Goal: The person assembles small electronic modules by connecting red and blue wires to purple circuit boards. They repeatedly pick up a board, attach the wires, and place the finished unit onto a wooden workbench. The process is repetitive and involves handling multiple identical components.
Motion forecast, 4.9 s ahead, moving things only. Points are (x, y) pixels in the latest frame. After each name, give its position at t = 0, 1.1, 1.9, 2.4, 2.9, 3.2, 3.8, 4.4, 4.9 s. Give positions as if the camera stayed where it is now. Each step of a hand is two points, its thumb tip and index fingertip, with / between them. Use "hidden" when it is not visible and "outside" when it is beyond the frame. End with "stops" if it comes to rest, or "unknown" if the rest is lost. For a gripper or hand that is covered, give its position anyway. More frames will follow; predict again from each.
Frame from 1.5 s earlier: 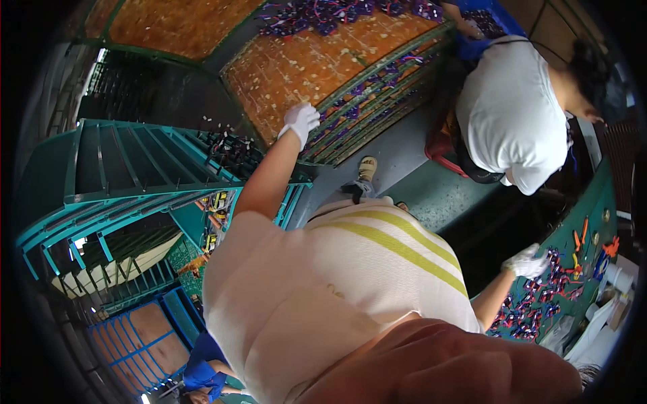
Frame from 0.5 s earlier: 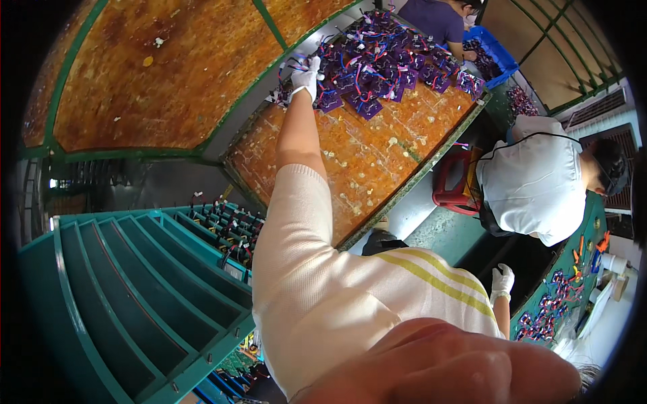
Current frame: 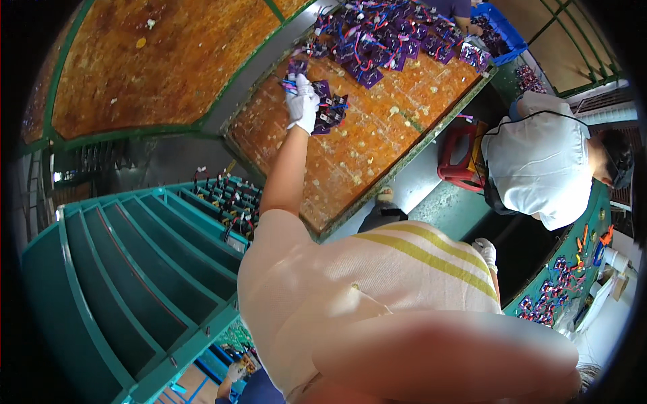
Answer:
purple circuit board with red and blue wires: (315, 99) (319, 243) (375, 292) (385, 331) (362, 370) (351, 385) (358, 379) (349, 367) (353, 365)
purple circuit board with red and blue wires: (330, 113) (333, 135) stops
purple circuit board with red and blue wires: (301, 85) (309, 125) stops
left hand: (300, 76)/(306, 84) (290, 252)/(274, 233) (345, 299)/(348, 299) (352, 347)/(343, 353) (346, 381)/(347, 382) (321, 399)/(317, 394) (335, 378)/(327, 375) (321, 379)/(322, 375) (329, 371)/(338, 353)
right hand: (474, 245)/(476, 242) (313, 200)/(304, 241) (393, 289)/(389, 301) (391, 326)/(372, 298) (347, 349)/(357, 374) (352, 375)/(331, 386) (350, 377)/(332, 380) (340, 358)/(338, 356) (349, 363)/(351, 361)

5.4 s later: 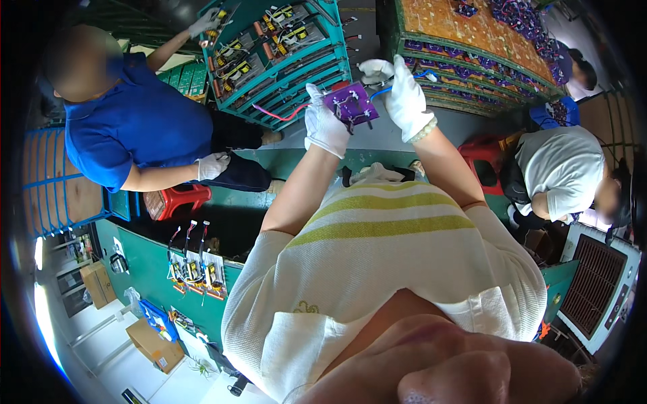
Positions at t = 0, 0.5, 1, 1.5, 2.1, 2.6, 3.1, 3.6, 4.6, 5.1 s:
purple circuit board with red and blue wires: (351, 106) (344, 100) (372, 103) (377, 107) (390, 93) (404, 99) (412, 104) (452, 110) (533, 306) hidden
left hand: (315, 87)/(342, 89) (305, 89)/(333, 79) (326, 82)/(358, 88) (350, 74)/(378, 76) (381, 74)/(376, 81) (385, 75)/(390, 84) (398, 74)/(409, 89) (444, 104)/(451, 103) (428, 136)/(435, 133) (462, 155)/(466, 155)
right hand: (400, 60)/(367, 74) (387, 87)/(389, 97) (387, 95)/(390, 93) (404, 93)/(400, 88) (410, 88)/(407, 81) (431, 89)/(422, 82) (435, 102)/(452, 79) (452, 147)/(447, 149) (537, 315)/(530, 316) (504, 312)/(507, 313)

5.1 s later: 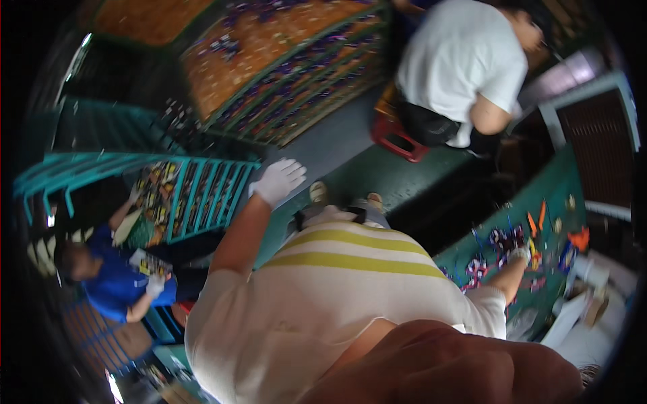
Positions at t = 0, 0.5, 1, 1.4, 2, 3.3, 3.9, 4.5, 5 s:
purple circuit board with red and blue wires: (229, 47) (229, 47) (235, 57) (207, 105) (259, 143) (236, 149) (227, 186) (246, 165) (248, 158)
left hand: (296, 184)/(302, 180) (245, 82)/(247, 80) (223, 48)/(232, 51) (184, 86)/(200, 91) (236, 115)/(252, 120) (219, 145)/(248, 133) (235, 152)/(242, 163) (230, 144)/(242, 142) (243, 134)/(243, 125)
right hand: (520, 261)/(527, 257) (531, 209)/(535, 212) (319, 101)/(322, 103) (233, 77)/(210, 104) (266, 142)/(251, 164) (246, 113)/(236, 130) (248, 124)/(239, 156) (246, 122)/(255, 111) (224, 157)/(235, 145)

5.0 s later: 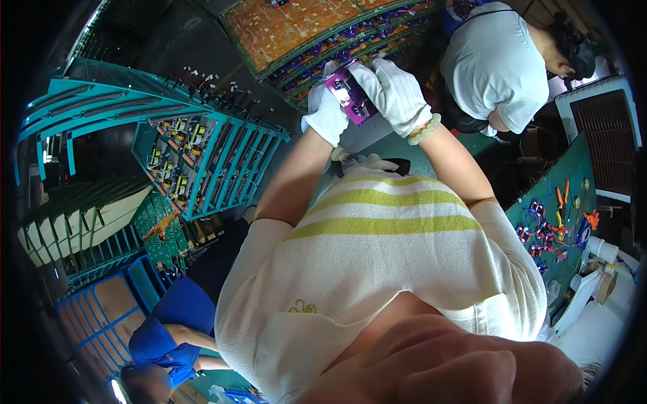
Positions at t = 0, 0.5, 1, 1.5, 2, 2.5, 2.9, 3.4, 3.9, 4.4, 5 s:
purple circuit board with red and blue wires: (353, 94) (355, 98) (360, 87) (362, 88) (371, 85) (394, 96) (435, 95) (570, 205) (549, 200) hidden hidden
left hand: (335, 71)/(345, 59) (336, 65)/(361, 64) (356, 74)/(337, 62) (335, 69)/(340, 60) (346, 70)/(340, 52) (395, 76)/(405, 71) (424, 89)/(441, 98) (385, 129)/(389, 124) (310, 145)/(311, 145) (506, 165)/(488, 151) (333, 14)/(296, 13)
right hand: (359, 76)/(363, 70) (373, 75)/(366, 70) (382, 72)/(377, 69) (387, 69)/(377, 62) (402, 66)/(390, 61) (411, 120)/(405, 83) (491, 166)/(489, 162) (573, 216)/(572, 217) (557, 208)/(563, 209) (487, 133)/(489, 131) (356, 26)/(353, 17)

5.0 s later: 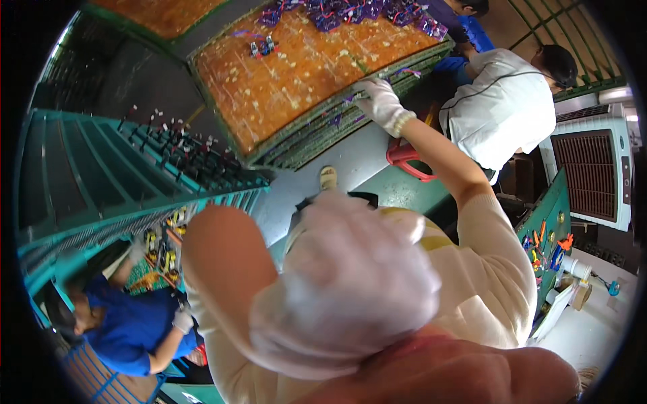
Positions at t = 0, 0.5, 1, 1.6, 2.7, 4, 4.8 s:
purple circuit board with red and blue wires: hidden outside (246, 79) (325, 151) (395, 246) (408, 205) (446, 214)
left hand: (406, 258)/(366, 268) (248, 169)/(233, 172) (273, 94)/(215, 53) (310, 118)/(348, 125) (394, 237)/(376, 201) (396, 184)/(388, 165) (456, 183)/(459, 203)
right hand: (357, 100)/(354, 86) (321, 15)/(322, 13) (282, 47)/(288, 66) (391, 130)/(369, 117) (440, 247)/(431, 239) (459, 199)/(459, 192) (479, 191)/(468, 196)

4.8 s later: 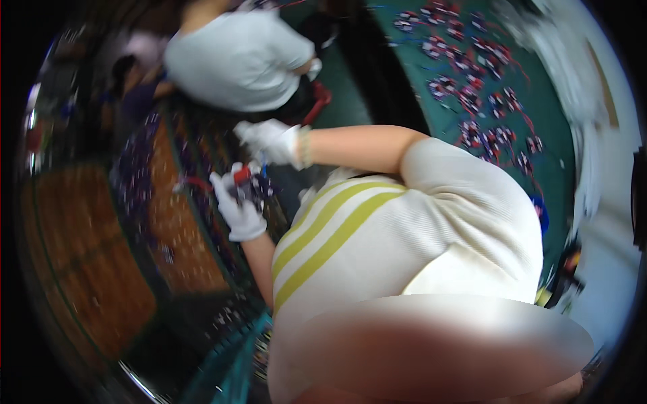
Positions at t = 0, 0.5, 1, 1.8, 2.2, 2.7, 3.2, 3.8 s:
purple circuit board with red and blue wires: (248, 184) (244, 161) (242, 171) (237, 173) (243, 181) (231, 183) (231, 200) (236, 187)
left hand: (214, 178)/(233, 173) (237, 158)/(239, 156) (237, 156)/(252, 152) (252, 154)/(238, 146) (232, 171)/(235, 148) (213, 213)/(210, 196) (205, 215)/(204, 205) (203, 201)/(201, 192)
right hand: (239, 133)/(245, 144) (221, 111)/(224, 126) (237, 96)/(230, 89) (223, 165)/(231, 152) (230, 158)/(226, 165) (233, 166)/(223, 165) (225, 176)/(223, 177) (235, 166)/(230, 170)

